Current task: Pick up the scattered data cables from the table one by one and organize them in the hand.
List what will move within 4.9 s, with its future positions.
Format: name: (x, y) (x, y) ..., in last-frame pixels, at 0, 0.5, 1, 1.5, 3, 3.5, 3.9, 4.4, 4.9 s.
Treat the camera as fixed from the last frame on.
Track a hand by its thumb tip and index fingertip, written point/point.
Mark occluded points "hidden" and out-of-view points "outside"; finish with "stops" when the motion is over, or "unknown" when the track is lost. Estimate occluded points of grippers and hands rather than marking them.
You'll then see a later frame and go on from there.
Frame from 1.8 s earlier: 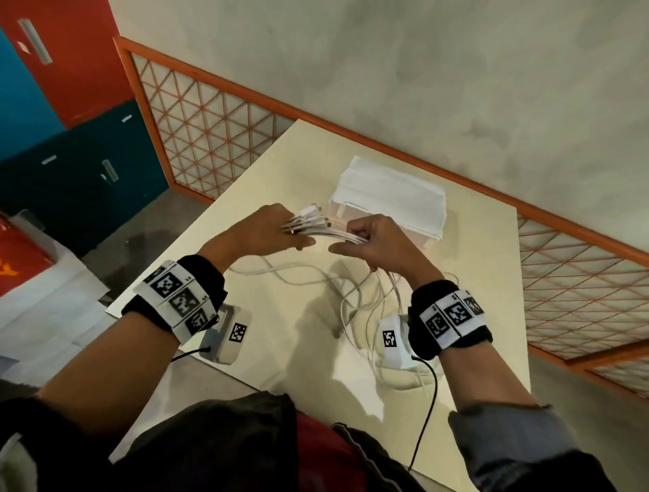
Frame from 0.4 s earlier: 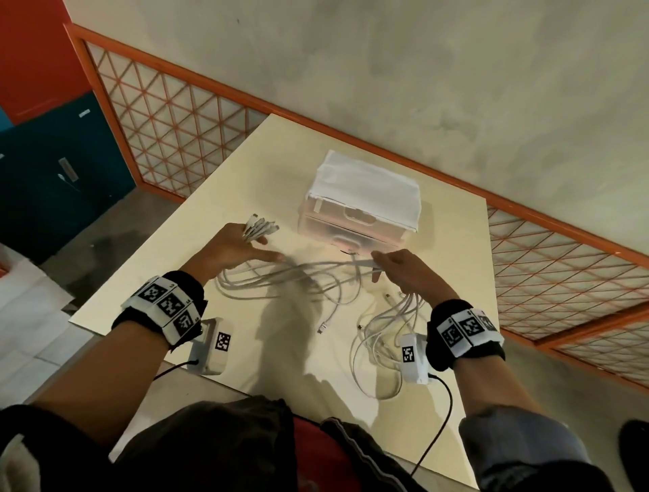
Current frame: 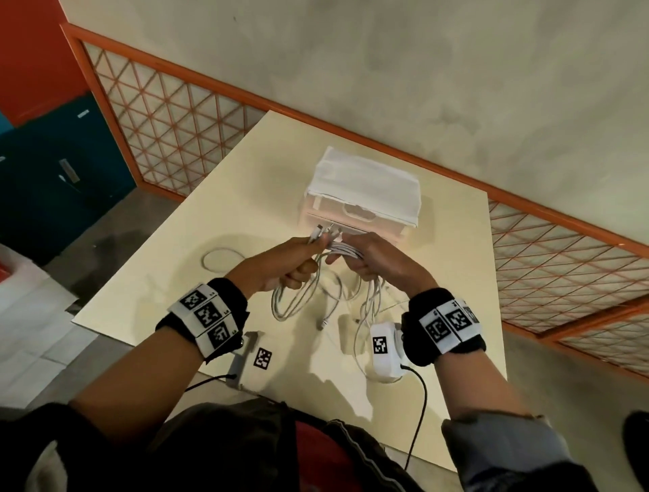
bundle of white data cables: (330, 259) (350, 243) (335, 253) (299, 321) (297, 287) (287, 269) (279, 269) (289, 262) (304, 270)
left hand: (333, 235)/(331, 257) (348, 218)/(326, 232) (311, 191)/(282, 203) (268, 303)/(249, 297) (304, 236)/(303, 254) (275, 190)/(281, 210) (245, 164)/(248, 184) (274, 195)/(263, 207) (305, 221)/(295, 213)
right hand: (339, 229)/(328, 261) (369, 227)/(367, 278) (377, 317)/(400, 330) (361, 308)/(383, 313) (297, 269)/(298, 276) (312, 243)/(326, 269) (327, 220)/(332, 235) (339, 214)/(346, 256) (357, 244)/(361, 267)

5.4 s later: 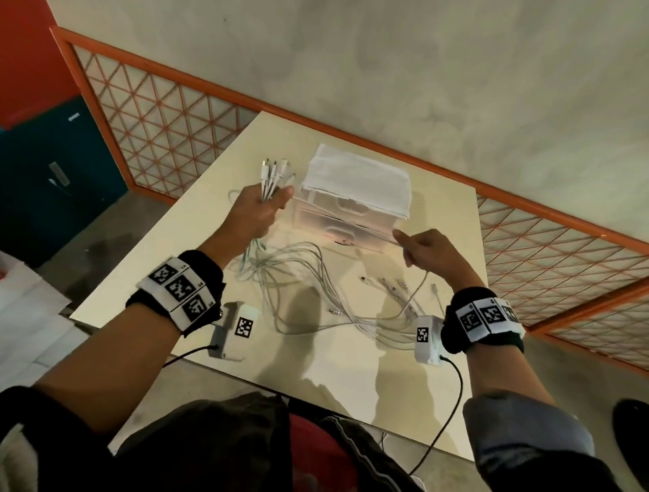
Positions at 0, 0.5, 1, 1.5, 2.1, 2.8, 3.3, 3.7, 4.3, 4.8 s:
bundle of white data cables: (302, 256) (311, 260) (326, 271) (330, 270) (334, 267) (324, 264) (325, 262) (323, 265) (327, 260) (330, 256)
left hand: (290, 186)/(281, 203) (295, 217)/(290, 229) (349, 224)/(331, 237) (358, 221)/(358, 242) (365, 214)/(376, 237) (357, 213)/(357, 238) (360, 216)/(353, 236) (360, 221)/(348, 233) (354, 203)/(357, 218) (321, 147)/(324, 164)
right hand: (391, 230)/(408, 266) (424, 223)/(428, 247) (381, 222)/(370, 228) (371, 206)/(364, 195) (379, 203)/(370, 195) (368, 199)/(357, 188) (372, 193)/(360, 187) (362, 198)/(360, 200) (357, 198)/(365, 186) (317, 226)/(332, 246)

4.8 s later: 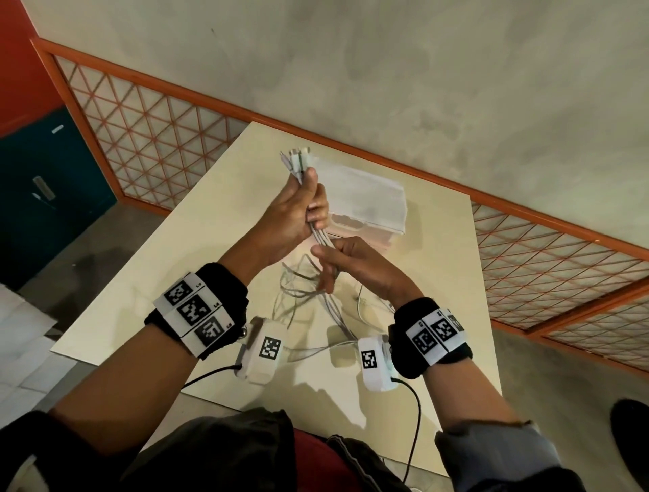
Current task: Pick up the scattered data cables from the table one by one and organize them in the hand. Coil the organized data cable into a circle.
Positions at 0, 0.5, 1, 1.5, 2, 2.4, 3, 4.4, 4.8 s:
bundle of white data cables: (324, 284) (330, 300) (336, 303) (349, 288) (343, 282) (338, 277) (335, 281) (316, 257) (302, 223)
left hand: (313, 170)/(317, 189) (288, 192)/(296, 206) (324, 218)/(345, 247) (324, 196)/(326, 224) (346, 222)/(342, 236) (348, 228)/(352, 241) (342, 220)/(342, 243) (329, 211)/(331, 234) (293, 182)/(304, 209)
right hand: (311, 251)/(327, 273) (343, 223)/(356, 256) (334, 239)/(356, 265) (368, 225)/(367, 269) (362, 223)/(349, 252) (353, 222)/(333, 233) (357, 210)/(328, 236) (314, 237)/(317, 235) (312, 246)/(311, 258)

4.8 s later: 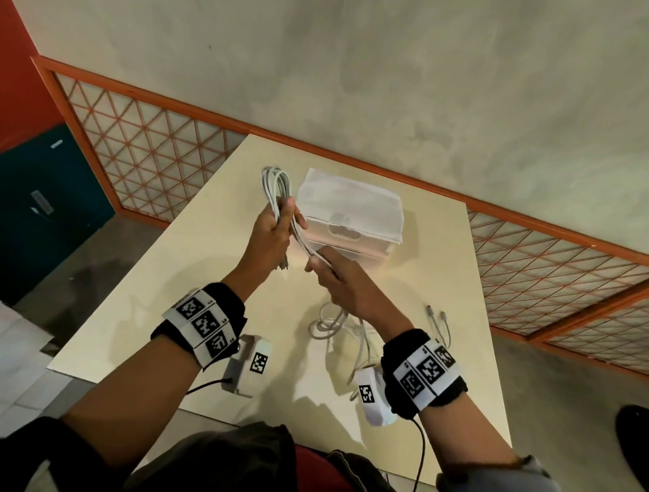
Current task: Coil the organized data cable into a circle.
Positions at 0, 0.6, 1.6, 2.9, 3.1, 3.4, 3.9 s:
bundle of white data cables: (299, 235) (283, 251) (322, 256) (333, 274) (332, 272) (332, 270) (343, 287)
left hand: (290, 195)/(301, 222) (269, 183)/(277, 203) (345, 229)/(347, 264) (339, 230)/(348, 280) (331, 229)/(347, 272) (343, 237)/(345, 270) (369, 247)/(354, 295)
right hand: (310, 258)/(309, 271) (317, 277)/(299, 300) (328, 275)/(351, 238) (361, 247)/(371, 279) (360, 242)/(370, 276) (357, 241)/(366, 273) (363, 225)/(374, 208)

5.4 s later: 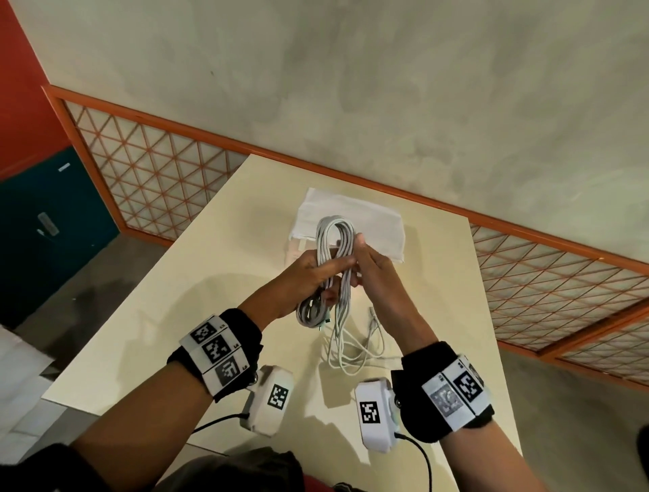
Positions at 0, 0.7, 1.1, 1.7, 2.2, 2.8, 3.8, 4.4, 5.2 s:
bundle of white data cables: (331, 272) (306, 245) (304, 249) (305, 261) (331, 280) (330, 292) (334, 258) (336, 266) (335, 292)
left hand: (354, 257)/(357, 280) (309, 216)/(319, 236) (310, 220)/(314, 236) (318, 224)/(317, 244) (354, 252)/(358, 274) (361, 267)/(357, 301) (359, 248)/(356, 262) (366, 258)/(362, 268) (362, 296)/(355, 298)
right hand: (360, 232)/(337, 263) (335, 276)/(317, 254) (315, 308)/(305, 267) (348, 321)/(335, 308) (341, 303)/(365, 261) (329, 311)/(363, 261) (345, 300)/(352, 316) (343, 306)/(351, 327) (378, 284)/(389, 298)

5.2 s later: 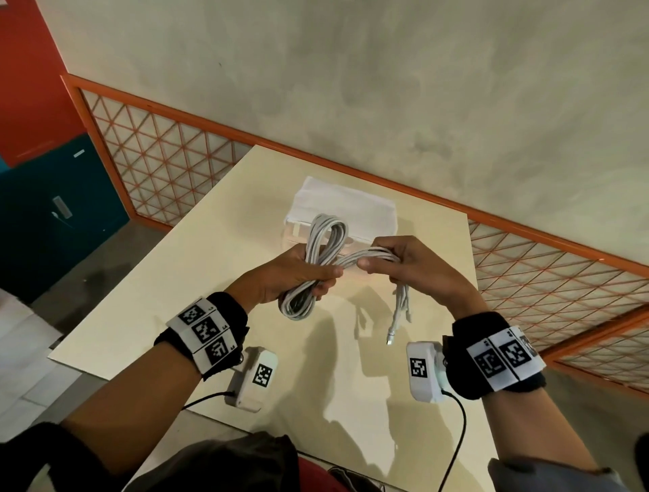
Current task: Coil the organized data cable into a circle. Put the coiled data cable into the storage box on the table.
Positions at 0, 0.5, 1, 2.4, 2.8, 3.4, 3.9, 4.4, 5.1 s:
bundle of white data cables: (316, 266) (337, 277) (334, 280) (334, 258) (330, 256) (340, 254) (346, 263) (343, 278) (328, 287)
left hand: (343, 272)/(336, 273) (374, 276)/(351, 284) (367, 262)/(347, 287) (348, 229)/(363, 243) (345, 228)/(354, 255) (370, 249)/(358, 254) (377, 257)/(367, 257) (357, 225)/(353, 238) (331, 251)/(327, 256)
right hand: (355, 259)/(367, 273) (348, 227)/(356, 257) (374, 212)/(384, 229) (347, 244)/(341, 241) (350, 223)/(348, 210) (324, 277)/(320, 269) (325, 281)/(330, 276) (327, 302)/(336, 301) (322, 307)/(337, 309)

